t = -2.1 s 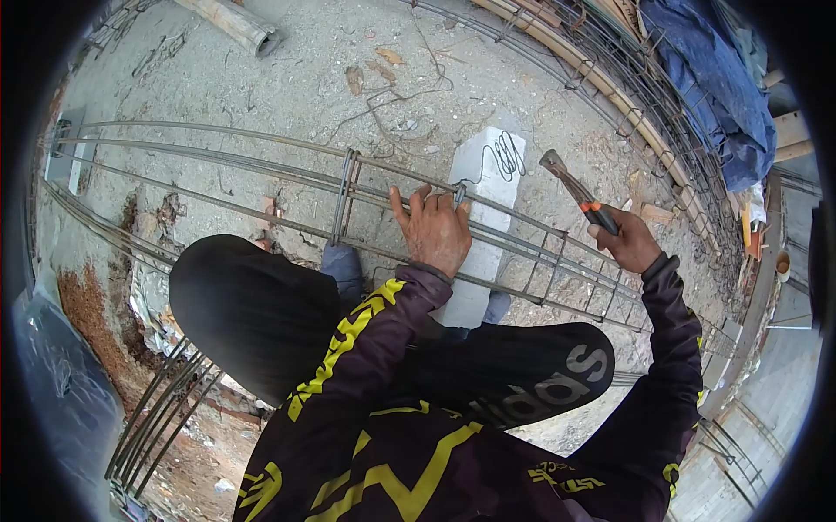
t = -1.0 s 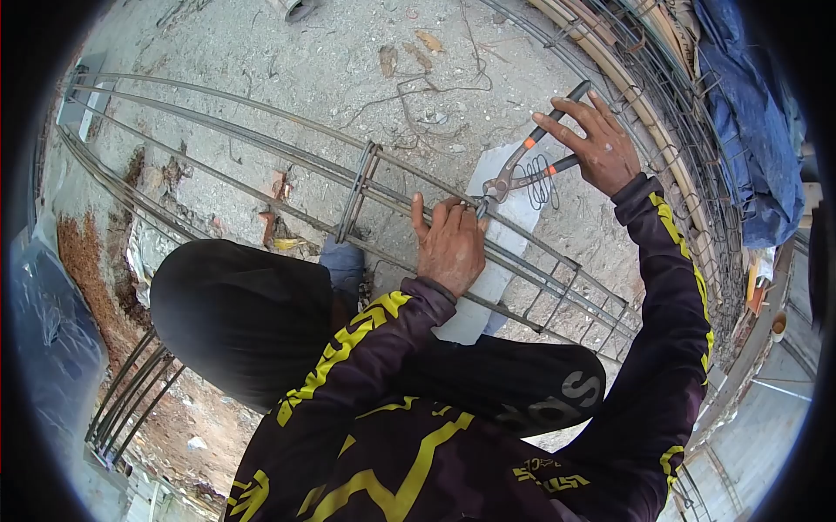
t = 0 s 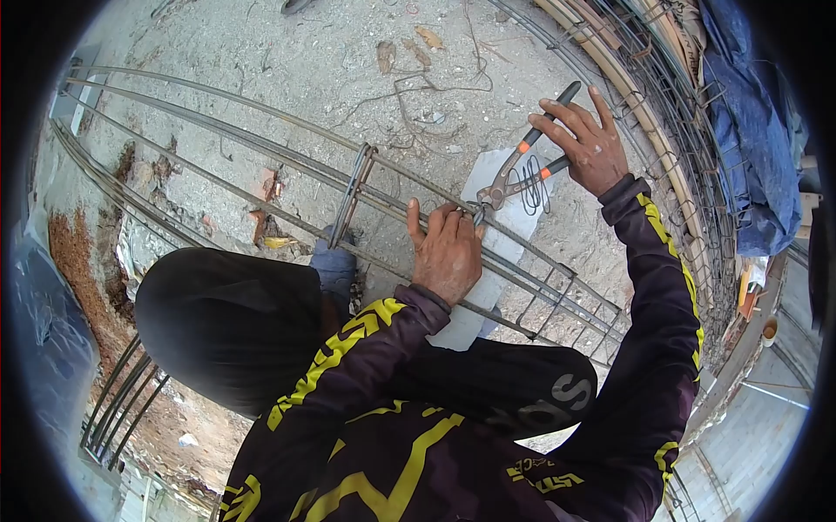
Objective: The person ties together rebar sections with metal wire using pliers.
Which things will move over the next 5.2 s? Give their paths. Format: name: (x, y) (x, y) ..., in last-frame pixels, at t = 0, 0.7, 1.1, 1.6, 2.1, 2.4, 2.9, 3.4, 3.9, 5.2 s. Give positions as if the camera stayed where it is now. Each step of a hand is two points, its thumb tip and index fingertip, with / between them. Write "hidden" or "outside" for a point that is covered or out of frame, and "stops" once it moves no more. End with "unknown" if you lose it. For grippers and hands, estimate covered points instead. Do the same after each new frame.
pliers with black and orange handles: (533, 161) (500, 151) (475, 157) (479, 161) (534, 170) (545, 207) (545, 205) (542, 212) (540, 176) (544, 211)
coiled thin tie wire: (532, 185) (457, 156) (435, 171) (433, 170) (492, 149) (500, 152) (494, 158) (496, 159) (481, 145) (479, 249)
right hand: (570, 137)/(531, 117) (520, 131)/(508, 123) (486, 139)/(474, 141) (489, 146)/(482, 144) (575, 178)/(566, 155) (574, 227)/(576, 212) (567, 224)/(570, 212) (562, 235)/(564, 221) (576, 170)/(563, 146) (583, 237)/(581, 214)

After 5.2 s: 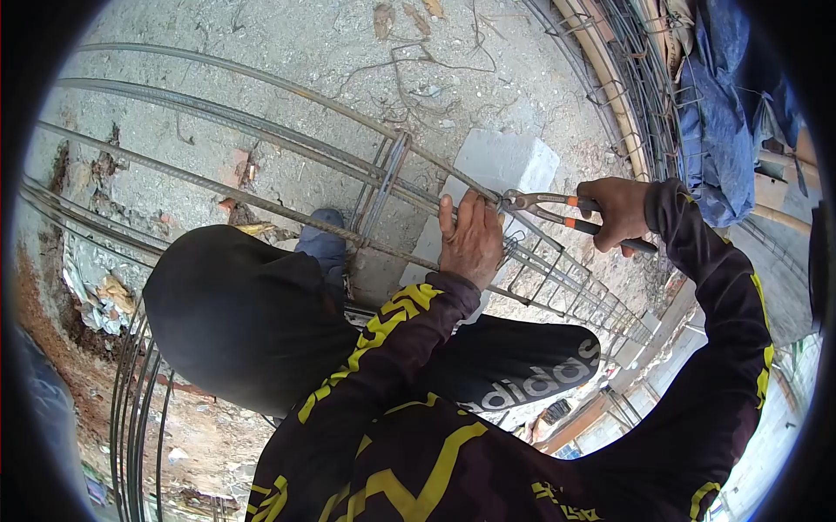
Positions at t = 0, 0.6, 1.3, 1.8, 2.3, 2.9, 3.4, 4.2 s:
pliers with black and orange handles: (571, 211) (567, 217) (562, 230) (552, 247) (549, 272) (567, 221) (595, 217) (593, 223)
coiled thin tie wire: (515, 243) (511, 169) (531, 170) (541, 171) (542, 178) hidden hidden (495, 168)
left hand: (498, 220)/(488, 205) (498, 222)/(487, 208) (498, 221)/(486, 208) (497, 223)/(487, 206) (555, 276)/(579, 241) (583, 230)/(584, 163) (588, 220)/(598, 193) (606, 233)/(614, 158)
right hand: (606, 240)/(599, 216) (582, 243)/(594, 235) (571, 255)/(586, 260) (562, 303)/(566, 287) (543, 309)/(548, 296) (610, 242)/(619, 232) (633, 217)/(635, 199) (630, 235)/(627, 226)

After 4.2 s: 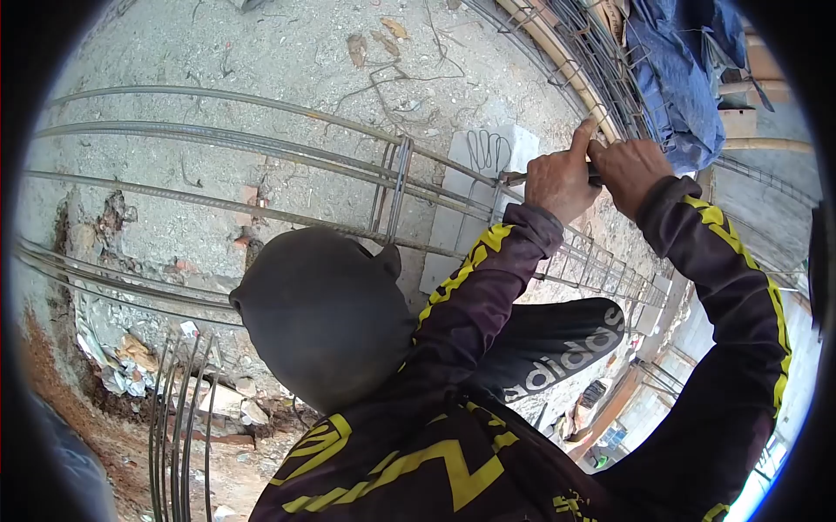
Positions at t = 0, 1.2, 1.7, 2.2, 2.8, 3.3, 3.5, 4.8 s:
pliers with black and orange handles: (581, 176) (610, 217) (647, 227) (633, 203) (540, 224) (536, 227) stops
coiled thin tie wire: (487, 153) hidden (685, 223) (622, 204) (533, 185) (497, 183) (501, 182) (391, 271)
left hand: (595, 184)/(583, 118) (647, 210)/(646, 161) (697, 228)/(692, 196) (667, 181)/(662, 145) (567, 166)/(543, 140) (524, 146)/(509, 142) (526, 150)/(518, 144) (408, 171)/(404, 139)
right hand: (615, 178)/(610, 172) (621, 248)/(613, 250) (659, 275)/(624, 270) (644, 271)/(614, 228) (545, 267)/(546, 245) (546, 233)/(550, 194) (481, 174)/(485, 168) (395, 275)/(398, 258)

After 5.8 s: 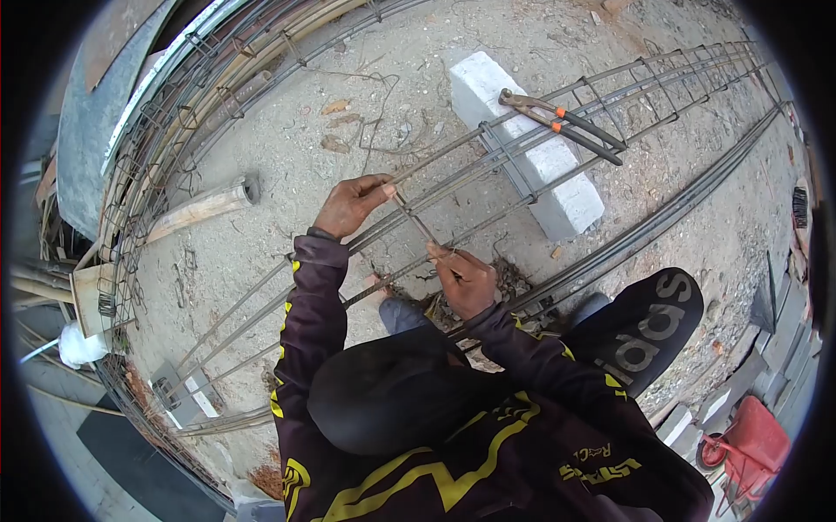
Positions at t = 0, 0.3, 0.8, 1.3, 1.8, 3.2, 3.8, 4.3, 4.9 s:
coiled thin tie wire: hidden hidden hidden hidden hidden (423, 299) (415, 287) (417, 283) (413, 280)
rectangular steel stirrup: (418, 223) (402, 226) (394, 231) (387, 239) (410, 261) (391, 229) stops
left hand: (393, 190)/(390, 182) (381, 196)/(380, 189) (369, 198)/(373, 192) (362, 208)/(363, 190) (401, 238)/(410, 246) (406, 290)/(388, 259) (417, 279)/(395, 262) (416, 269)/(395, 264) (410, 276)/(403, 273)
right hand: (442, 260)/(433, 245) (425, 271)/(415, 258) (417, 274)/(410, 266) (431, 289)/(421, 276) (410, 306)/(415, 280) (437, 311)/(428, 309) (423, 286)/(412, 283) (422, 285)/(411, 282) (427, 309)/(422, 264)

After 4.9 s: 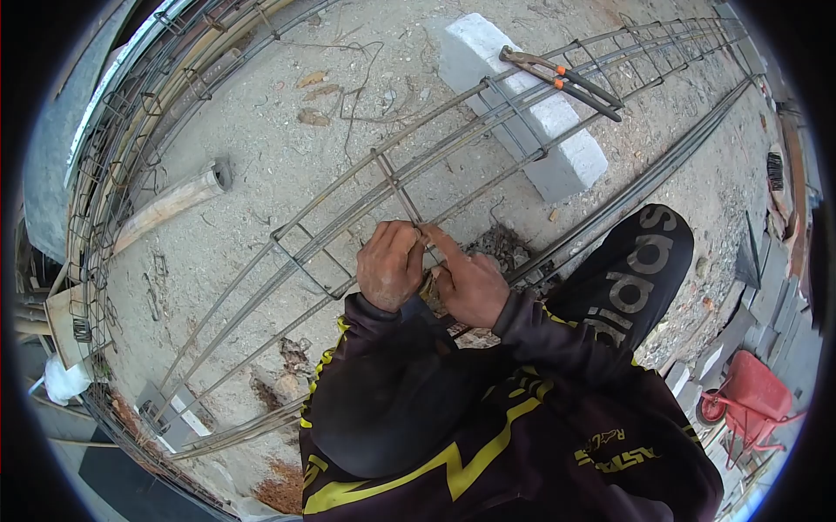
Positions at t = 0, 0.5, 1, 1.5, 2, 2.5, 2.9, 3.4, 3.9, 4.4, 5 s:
coiled thin tie wire: (426, 245) (422, 250) (417, 227) (430, 239) (428, 237) (428, 239) (426, 245) (407, 249) (400, 238) (410, 252) (405, 241)
left hand: (422, 241)/(415, 238) (421, 245)/(414, 243) (425, 242)/(412, 251) (423, 239)/(414, 248) (428, 237)/(412, 247) (425, 237)/(410, 243) (425, 237)/(410, 246) (392, 259)/(403, 234) (409, 228)/(409, 224) stops
right hand: (445, 276)/(435, 226) (445, 256)/(432, 239) (433, 206)/(431, 201) (449, 242)/(440, 225) (443, 247)/(437, 225) (445, 236)/(435, 233) (447, 252)/(439, 239) (426, 254)/(437, 249) (414, 243)/(432, 237) (424, 256)/(436, 252) (420, 224)/(433, 223)

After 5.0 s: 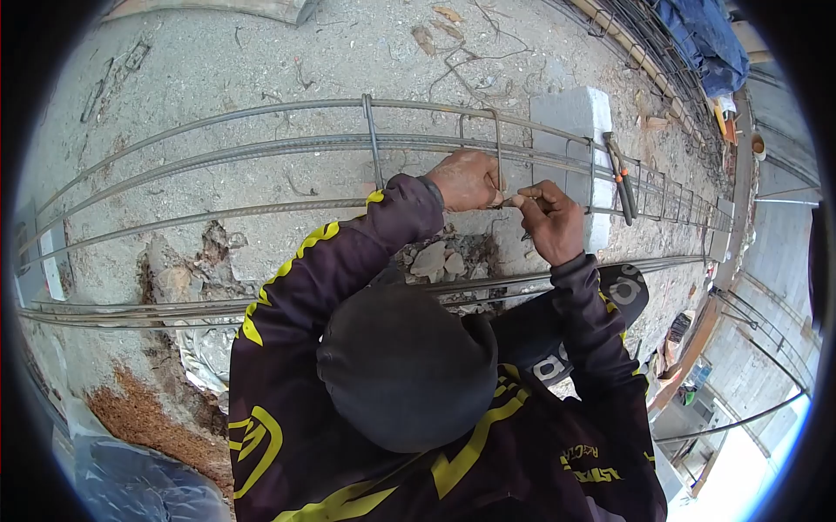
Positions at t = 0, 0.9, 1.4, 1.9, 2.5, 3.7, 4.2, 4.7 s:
pliers with black and orange handles: (620, 175) (621, 174) (626, 183) (573, 227) (561, 227) (560, 174) (514, 274) (496, 268)
coiled thin tie wire: (509, 204) (515, 243) (515, 243) (515, 243) (515, 243) (524, 251) hidden hidden
left hand: (498, 200)/(489, 189) (507, 182)/(486, 189) (507, 180)/(485, 187) (507, 181)/(487, 187) (507, 180)/(487, 186) (506, 169)/(483, 180) stops
right hand: (517, 198)/(524, 205) (615, 213)/(629, 180) (627, 209)/(621, 197) (614, 257)/(586, 202) (600, 251)/(578, 200) (596, 170)/(579, 148) (504, 301)/(519, 283) (488, 285)/(498, 276)

